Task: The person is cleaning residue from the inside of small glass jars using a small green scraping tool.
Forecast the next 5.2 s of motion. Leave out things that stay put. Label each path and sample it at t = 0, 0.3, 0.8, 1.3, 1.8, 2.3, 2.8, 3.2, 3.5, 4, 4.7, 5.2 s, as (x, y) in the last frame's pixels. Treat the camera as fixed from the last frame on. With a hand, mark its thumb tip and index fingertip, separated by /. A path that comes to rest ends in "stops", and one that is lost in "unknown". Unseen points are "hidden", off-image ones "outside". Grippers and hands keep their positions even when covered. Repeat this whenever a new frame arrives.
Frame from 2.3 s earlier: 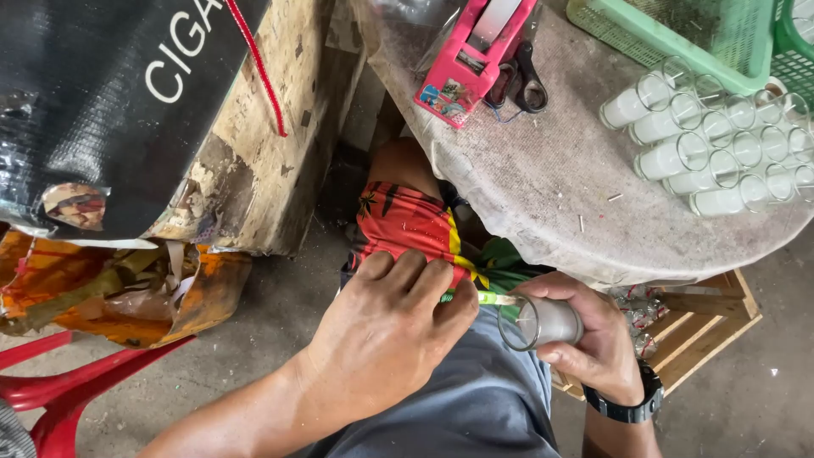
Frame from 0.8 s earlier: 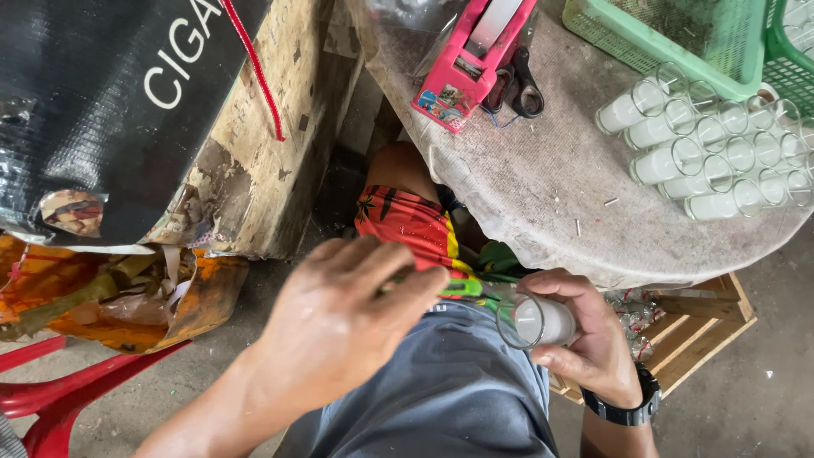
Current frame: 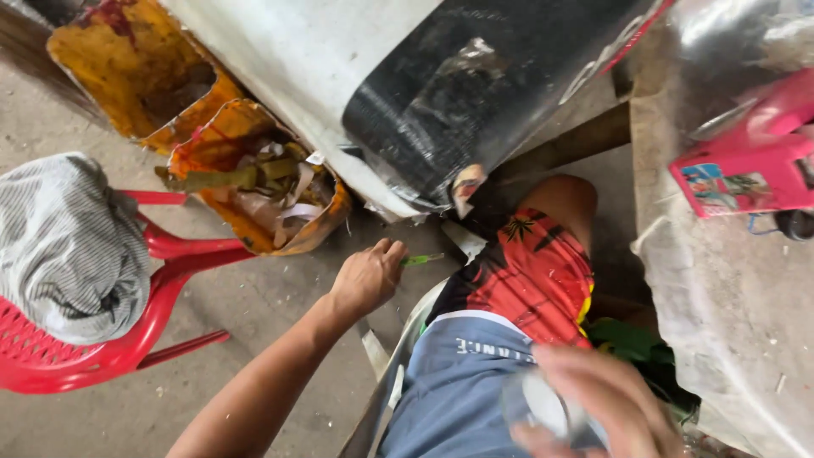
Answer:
green utility knife: (415, 260) (419, 264) (463, 269) (476, 261) (605, 407) (626, 417) (630, 424) (635, 428) (638, 431) (635, 417) (634, 411) (663, 448)
small glass candle jar: (544, 405) (557, 364) (577, 448) (603, 392) (642, 418) (656, 455) (657, 450) (673, 452) (680, 456) (676, 454) outside (689, 451)
left hand: (400, 261)/(399, 258) (403, 268)/(403, 260) (449, 274)/(450, 266) (465, 269)/(468, 256) (581, 385)/(554, 392) (620, 410)/(580, 410) (626, 410)/(584, 412) (612, 409)/(578, 409) (605, 410)/(575, 415) (606, 405)/(578, 408) (619, 379)/(588, 384) (630, 422)/(601, 424)
right hand: (504, 417)/(556, 361) (534, 380)/(558, 332) (559, 441)/(561, 395) (590, 417)/(597, 351) (616, 429)/(640, 381) outside/(661, 409) outside/(668, 408) outside/(688, 418) outside/(694, 422) outside/(691, 421) outside/(725, 440) outside/(697, 423)

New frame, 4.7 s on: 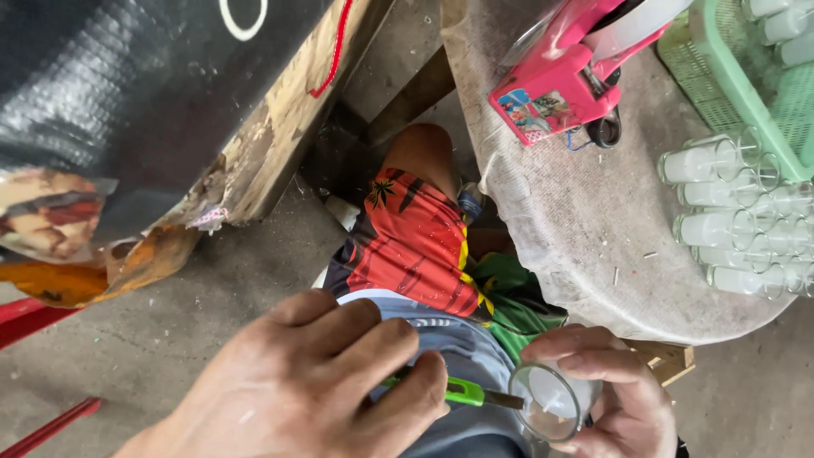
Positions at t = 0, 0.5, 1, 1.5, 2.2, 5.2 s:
green utility knife: (458, 391) (507, 402) (499, 365) (481, 368) (484, 368) hidden
small glass candle jar: (552, 398) (542, 381) (537, 375) (550, 381) (548, 382) (709, 205)
left hand: (438, 360)/(412, 374) (476, 385)/(450, 396) (495, 375)/(460, 382) (444, 368)/(425, 374) (460, 377)/(435, 376) unknown
right hand: (561, 434)/(565, 364) (538, 424)/(543, 353) (584, 359)/(523, 342) (585, 397)/(549, 349) (583, 399)/(544, 348) outside

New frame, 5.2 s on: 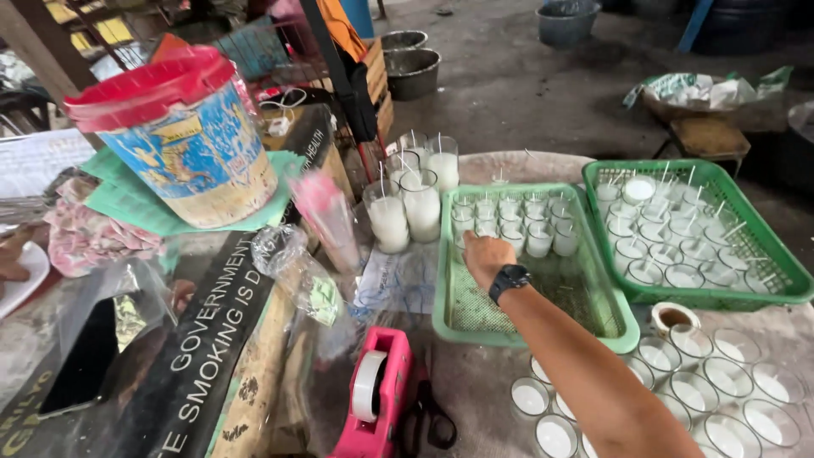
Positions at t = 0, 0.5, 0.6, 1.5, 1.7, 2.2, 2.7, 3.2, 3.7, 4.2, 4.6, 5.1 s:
small glass candle jar: (464, 242) (454, 342) (452, 370) outside outside outside outside outside outside outside outside outside
right hand: (474, 252)/(469, 241) (503, 434)/(487, 413) outside outside outside outside outside outside outside outside outside outside

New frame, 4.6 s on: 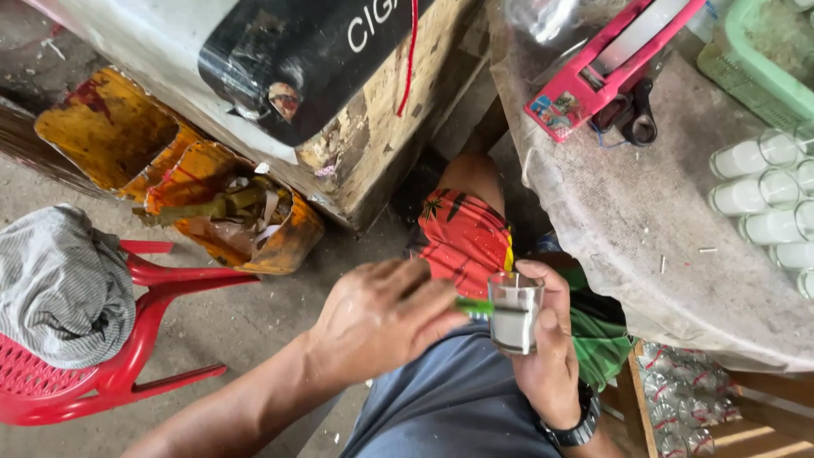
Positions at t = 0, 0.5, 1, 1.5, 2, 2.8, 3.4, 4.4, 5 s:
green utility knife: (471, 308) (451, 265) (447, 262) (482, 314) (479, 305) (475, 312) (471, 296) (488, 317) (480, 297)
small glass candle jar: (514, 313) (515, 319) (513, 318) (521, 299) (532, 300) (548, 304) (561, 300) (567, 319) (560, 319)
left hand: (470, 320)/(445, 299) (445, 278)/(431, 267) (444, 277)/(429, 257) (467, 320)/(462, 298) (464, 314)/(451, 297) (465, 319)/(458, 295) (460, 308)/(448, 279) (484, 329)/(448, 320) (475, 306)/(447, 295)
right hand: (549, 313)/(522, 269) (553, 307)/(513, 266) (550, 313)/(516, 267) (512, 324)/(534, 259) (515, 322)/(550, 268) (541, 318)/(569, 279) (549, 296)/(570, 272) (556, 318)/(561, 293) (545, 326)/(557, 297)

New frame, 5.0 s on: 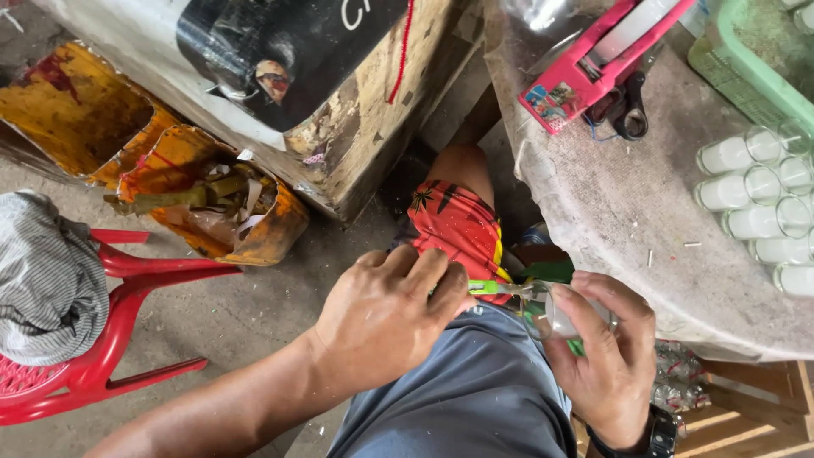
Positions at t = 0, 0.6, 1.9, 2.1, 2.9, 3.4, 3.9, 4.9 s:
green utility knife: (482, 288) (483, 278) (481, 277) (479, 272) (520, 264) (681, 256) (669, 243) (666, 237)
small glass candle jar: (562, 310) (558, 290) (556, 293) (555, 292) (582, 284) (713, 269) (720, 260) (703, 253)
left hand: (476, 297)/(448, 286) (482, 293)/(449, 282) (476, 295)/(450, 276) (469, 285)/(444, 276) (490, 271)/(483, 257) (663, 257)/(668, 239) (650, 240)/(660, 236) (638, 231)/(659, 230)
right hand: (546, 317)/(560, 288) (538, 297)/(554, 281) (536, 296)/(560, 284) (540, 295)/(559, 281) (562, 285)/(587, 269) (695, 269)/(744, 249) (714, 266)/(725, 238) (704, 257)/(721, 234)

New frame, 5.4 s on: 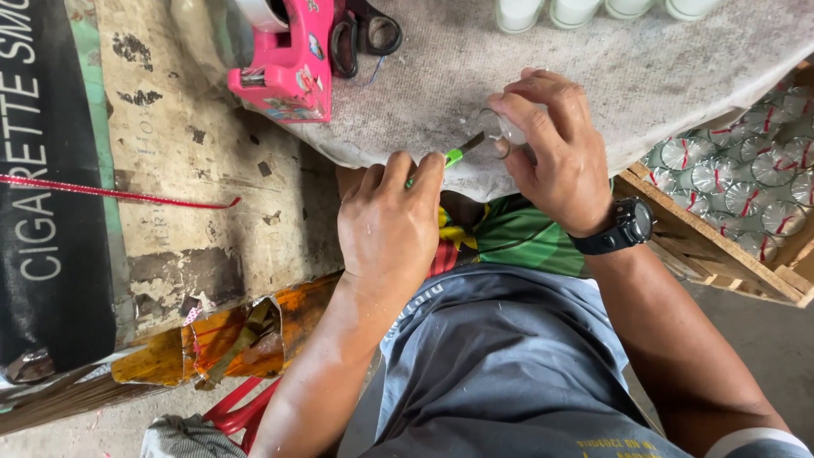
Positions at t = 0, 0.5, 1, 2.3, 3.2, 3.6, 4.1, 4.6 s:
green utility knife: (450, 158) (455, 152) (450, 146) (469, 153) (484, 149) hidden hidden hidden
left hand: (428, 175)/(433, 166) (432, 173)/(436, 156) (415, 170)/(430, 156) (433, 175)/(448, 162) (453, 156)/(454, 157) (465, 144)/(461, 155) (465, 144)/(464, 153) (457, 137)/(460, 139)
right hand: (499, 136)/(495, 99) (500, 136)/(497, 97) (502, 134)/(497, 98) (498, 138)/(496, 99) (511, 148)/(499, 100) (517, 154)/(498, 102) stops

